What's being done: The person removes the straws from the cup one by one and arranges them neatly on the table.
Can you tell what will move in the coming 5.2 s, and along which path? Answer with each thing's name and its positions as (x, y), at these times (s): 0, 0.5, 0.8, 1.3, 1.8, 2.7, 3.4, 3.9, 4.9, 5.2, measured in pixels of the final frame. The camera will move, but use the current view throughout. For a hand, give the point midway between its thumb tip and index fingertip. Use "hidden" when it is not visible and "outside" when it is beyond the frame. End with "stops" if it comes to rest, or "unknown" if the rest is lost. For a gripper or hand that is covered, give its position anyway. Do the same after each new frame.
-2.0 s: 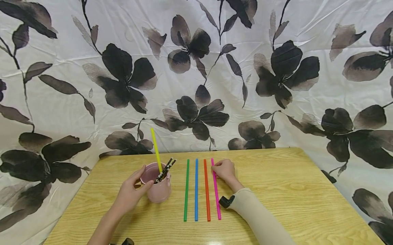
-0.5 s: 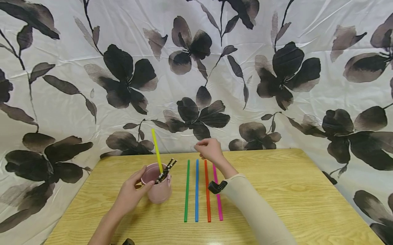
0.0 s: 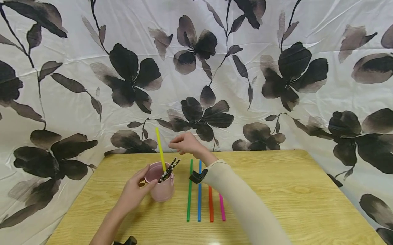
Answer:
yellow plastic straw: (161, 152) (160, 152) (157, 153) (160, 148) (169, 137) (220, 128) (228, 161) (230, 175) (232, 189) (231, 190)
right hand: (165, 144) (155, 151) (152, 153) (154, 147) (165, 130) (214, 120) (218, 150) (220, 162) (222, 175) (221, 176)

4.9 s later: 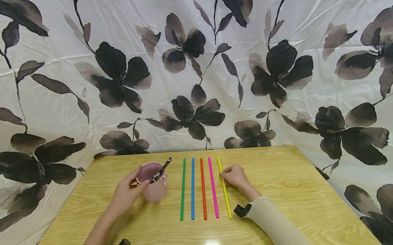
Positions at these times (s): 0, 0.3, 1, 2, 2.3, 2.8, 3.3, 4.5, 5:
plain black straw: hidden hidden hidden hidden hidden hidden hidden (172, 164) (203, 155)
right hand: (214, 173) (214, 174) (213, 174) (213, 168) (195, 165) (162, 172) (157, 175) (173, 155) (200, 137)

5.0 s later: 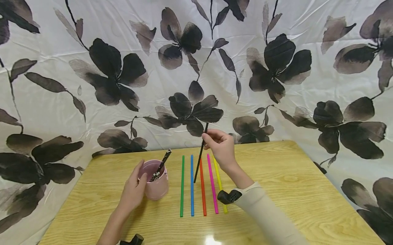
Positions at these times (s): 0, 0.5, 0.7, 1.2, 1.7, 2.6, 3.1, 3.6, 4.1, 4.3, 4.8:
plain black straw: (201, 152) (215, 159) (218, 160) (222, 163) (223, 167) (225, 167) stops
right hand: (197, 135) (207, 139) (209, 140) (212, 144) (213, 148) (215, 152) (215, 153) (215, 154) (216, 153) (215, 150) (192, 150)

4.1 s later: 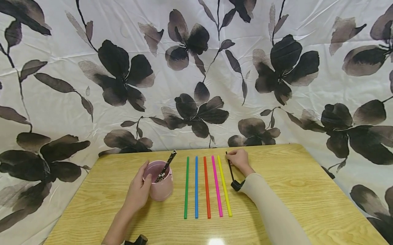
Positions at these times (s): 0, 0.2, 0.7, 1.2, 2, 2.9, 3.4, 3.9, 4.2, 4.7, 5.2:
black straw with small white dots: hidden hidden hidden hidden (165, 167) (185, 149) (217, 147) (232, 155) (239, 161) (240, 166) (238, 167)
right hand: (220, 155) (220, 152) (197, 151) (167, 173) (158, 175) (190, 140) (218, 127) (225, 132) (227, 138) (228, 145) (227, 150)

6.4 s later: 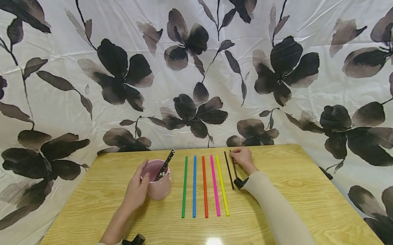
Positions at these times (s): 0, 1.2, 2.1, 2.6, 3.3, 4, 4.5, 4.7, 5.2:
right hand: (224, 152) (223, 153) (223, 153) (223, 153) (223, 151) (192, 149) (172, 156) (167, 156) (163, 159)

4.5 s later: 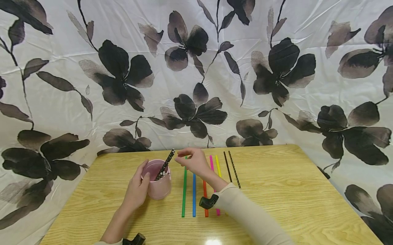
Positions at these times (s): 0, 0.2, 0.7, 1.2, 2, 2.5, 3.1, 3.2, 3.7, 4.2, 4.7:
black straw with white pattern: hidden hidden (164, 165) (165, 164) (189, 148) (223, 153) (239, 159) (240, 161) (241, 165) stops
right hand: (172, 155) (167, 156) (164, 158) (163, 159) (194, 134) (217, 133) (229, 141) (229, 142) (230, 149) (231, 151) (229, 152)

